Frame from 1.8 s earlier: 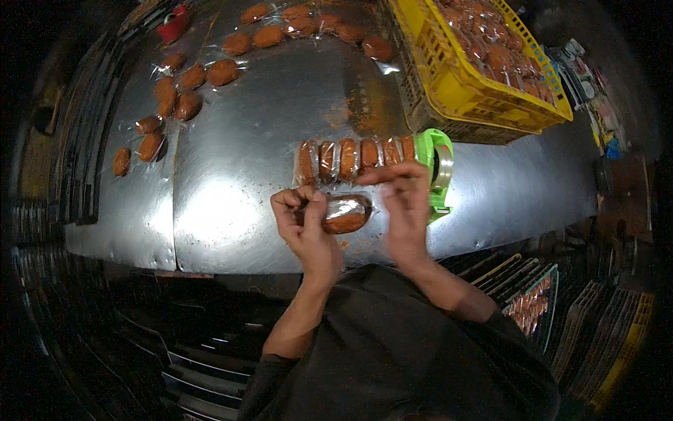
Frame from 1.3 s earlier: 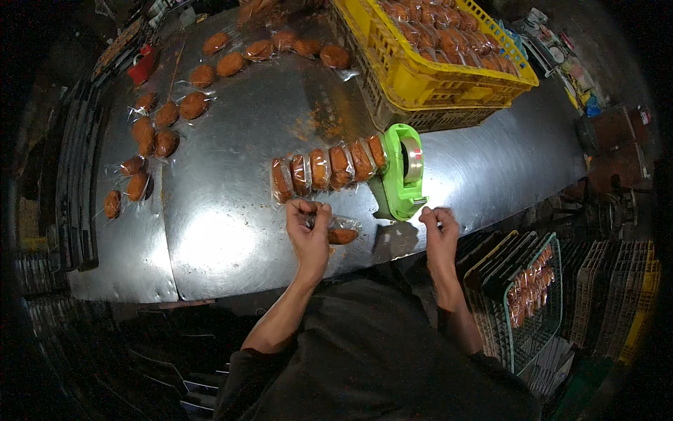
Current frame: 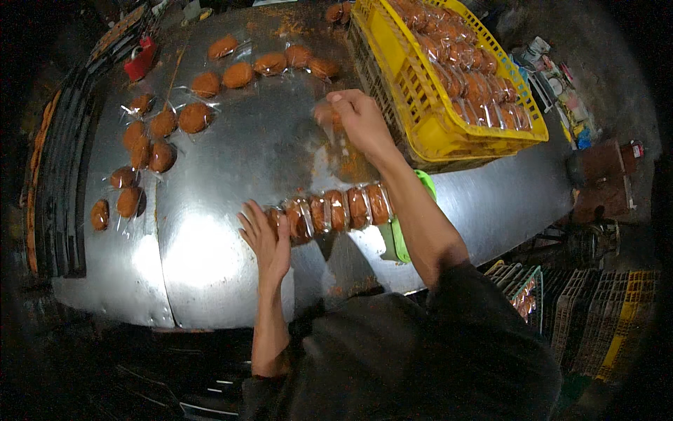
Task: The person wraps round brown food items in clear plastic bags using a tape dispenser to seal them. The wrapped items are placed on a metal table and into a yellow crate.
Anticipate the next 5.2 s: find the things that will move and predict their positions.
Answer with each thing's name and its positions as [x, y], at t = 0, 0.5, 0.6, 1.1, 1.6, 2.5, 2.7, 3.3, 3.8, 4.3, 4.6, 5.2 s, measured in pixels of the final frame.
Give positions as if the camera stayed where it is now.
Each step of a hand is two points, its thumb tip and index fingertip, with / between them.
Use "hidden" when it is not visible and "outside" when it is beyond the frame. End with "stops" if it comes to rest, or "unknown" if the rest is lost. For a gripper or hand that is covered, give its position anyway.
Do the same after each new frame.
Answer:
brown bun in clear bag: [330, 114] [346, 281] [373, 303] [370, 329] [361, 319] [343, 297] [348, 301] [367, 285] [367, 268] [321, 299] [328, 312] [352, 285]
left hand: [292, 220]/[259, 201] [313, 242]/[308, 227] [336, 270]/[335, 260] [334, 276]/[341, 288] [343, 296]/[336, 276] [341, 275]/[299, 244] [348, 280]/[330, 260] [354, 260]/[325, 268] [342, 237]/[333, 234] [318, 292]/[312, 287] [309, 286]/[285, 262] [347, 269]/[341, 258]
right hand: [335, 96]/[333, 95] [361, 266]/[364, 248] [382, 280]/[386, 263] [433, 300]/[421, 291] [393, 286]/[386, 273] [349, 280]/[348, 270] [358, 277]/[358, 272] [388, 258]/[406, 226] [361, 291]/[388, 223] [328, 304]/[326, 278] [330, 299]/[323, 294] [365, 267]/[372, 264]

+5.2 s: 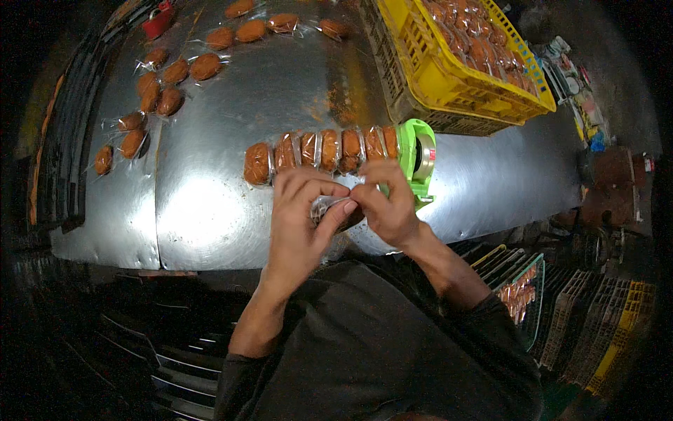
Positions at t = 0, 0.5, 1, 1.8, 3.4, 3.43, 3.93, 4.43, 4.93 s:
brown bun in clear bag: [336, 213] [329, 223] [339, 217] [242, 163] stops
brown bun in clear bag: [205, 66] [205, 66] [205, 66] [205, 66] [321, 207] [327, 222] [325, 228] [299, 231] [350, 210]
left hand: [332, 191]/[325, 176] [305, 197]/[287, 205] [326, 189]/[307, 189] [233, 156]/[243, 154] [247, 168]/[259, 170] [254, 170]/[261, 167] [308, 206]/[305, 203] [297, 209]/[272, 180] [335, 178]/[312, 185]
right hand: [352, 195]/[358, 190] [431, 182]/[440, 177] [406, 211]/[400, 220] [270, 123]/[273, 119] [375, 165]/[371, 155] [379, 168]/[374, 158] [323, 220]/[319, 188] [311, 209]/[311, 201] [412, 188]/[422, 178]

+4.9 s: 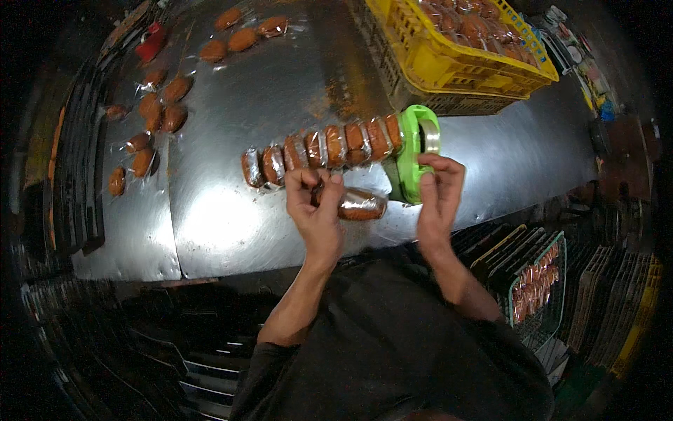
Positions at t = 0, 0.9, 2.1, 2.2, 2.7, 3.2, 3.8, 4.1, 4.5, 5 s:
brown bun in clear bag: [355, 204] [339, 205] [245, 172] stops
brown bun in clear bag: [173, 117] [173, 117] [170, 139] [207, 134] [325, 197] [403, 227] [333, 239] [322, 219] [338, 206] [366, 199]
left hand: [337, 174]/[315, 184] [336, 176]/[314, 171] [203, 156]/[171, 152] [208, 139]/[193, 130] [276, 184]/[276, 170] [391, 202]/[374, 189] [324, 208]/[302, 178] [310, 206]/[302, 196] [317, 183]/[294, 192] [348, 172]/[327, 175]
right hand: [417, 176]/[427, 165] [350, 191]/[360, 161] [171, 138]/[170, 127] [191, 123]/[184, 96] [330, 154]/[336, 148] [441, 186]/[436, 179] [338, 217]/[334, 202] [325, 201]/[331, 200] [430, 169]/[439, 163] [426, 195]/[426, 201]

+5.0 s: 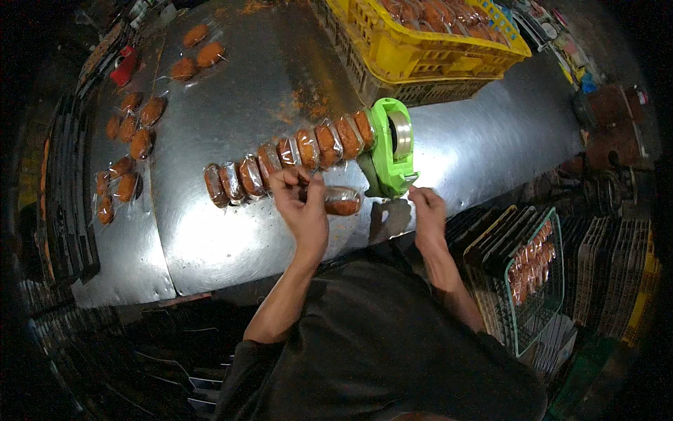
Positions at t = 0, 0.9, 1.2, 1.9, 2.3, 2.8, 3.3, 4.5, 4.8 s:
brown bun in clear bag: [216, 185] [216, 185] [216, 185] [216, 185] [216, 185] [216, 185] [216, 185] [216, 185] [227, 193]
brown bun in clear bag: [339, 200] [187, 203] [213, 197] hidden hidden hidden [205, 201] [218, 195] [254, 149]
dirty beige crate with yellow rim: hidden hidden hidden outside outside [596, 351] [484, 2] outside outside
left hand: [318, 175]/[297, 181] [190, 202]/[184, 193] [179, 127]/[172, 124] [462, 259]/[455, 246] [460, 235]/[450, 223] [500, 243]/[492, 245] [175, 196]/[196, 184] [238, 221]/[203, 159] [247, 217]/[227, 169]
right hand: [403, 188]/[404, 194] [347, 318]/[317, 273] [416, 296]/[426, 266] outside outside unknown

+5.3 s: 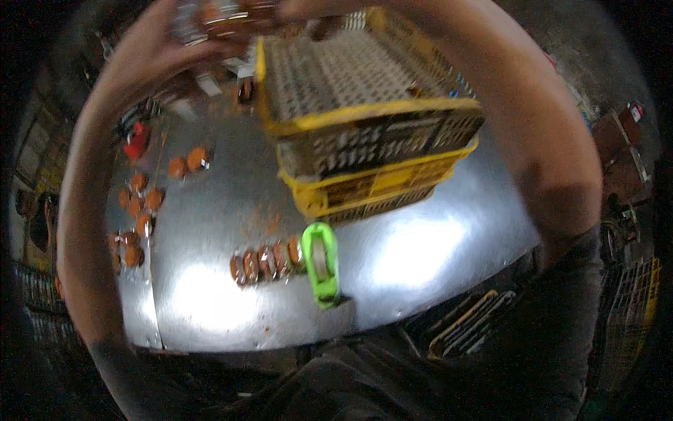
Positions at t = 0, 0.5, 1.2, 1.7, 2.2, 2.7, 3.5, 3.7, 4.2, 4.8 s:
brown bun in clear bag: [237, 16] [452, 96] hidden hidden hidden hidden hidden hidden hidden hidden
brown bun in clear bag: [213, 19] [421, 102] hidden hidden hidden hidden hidden hidden hidden hidden
brown bun in clear bag: [192, 23] [402, 104] hidden hidden hidden hidden hidden hidden hidden hidden
brown bun in clear bag: [285, 188] [384, 106] hidden hidden hidden hidden hidden hidden hidden hidden
brown bun in clear bag: [263, 13] [469, 94] hidden hidden hidden hidden hidden hidden hidden hidden
dirty beige crate with yellow rim: [363, 89] [363, 89] [336, 80] [360, 61] [345, 74] [377, 106] stops
brown bun in clear bag: [120, 266] [120, 266] [120, 266] [120, 266] [152, 264] [167, 274] [330, 320] [336, 309] [251, 325] [224, 321]
brown bun in clear bag: [133, 255] [133, 255] [133, 255] [133, 255] [171, 262] [225, 275] stops
brown bun in clear bag: [128, 239] [128, 239] [128, 239] [128, 239] [171, 235] [253, 231] stops
brown bun in clear bag: [117, 244] [117, 244] [117, 244] [121, 239] [167, 231] [245, 205] stops
brown bun in clear bag: [145, 224] [145, 224] [145, 224] [145, 224] [188, 203] [264, 174] stops
left hand: [229, 64]/[221, 15] [405, 92]/[384, 85] [191, 223]/[180, 207] [128, 236]/[116, 240] [171, 238]/[162, 237] [184, 271]/[169, 264] [293, 295]/[303, 290] [315, 298]/[317, 293] [220, 309]/[225, 308] [205, 295]/[202, 286]
right hand: [280, 44]/outside [476, 73]/[462, 38] [421, 119]/[431, 78] [444, 98]/[467, 79] [422, 121]/[448, 91] [341, 276]/[346, 242] [342, 315]/[351, 293] [345, 298]/[349, 292] [286, 318]/[285, 308] [228, 307]/[234, 303]

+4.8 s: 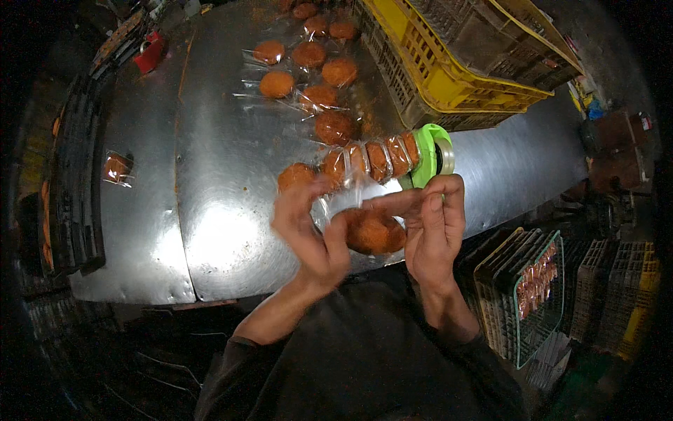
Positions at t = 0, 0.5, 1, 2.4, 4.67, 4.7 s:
brown bun in clear bag: [374, 232] [355, 220] [375, 245] [362, 231] [282, 175] [288, 181]
brown bun in clear bag: [297, 180] [297, 180] [297, 180] [297, 180] [220, 255] [226, 242]
left hand: [345, 193]/[332, 181] [359, 201]/[355, 196] [370, 221]/[333, 199] [364, 212]/[344, 212] [211, 274]/[214, 254] [214, 264]/[216, 245]
right hand: [431, 198]/[420, 195] [362, 223]/[365, 195] [384, 220]/[379, 214] [375, 219]/[378, 201] [295, 196]/[273, 168] [299, 195]/[276, 168]

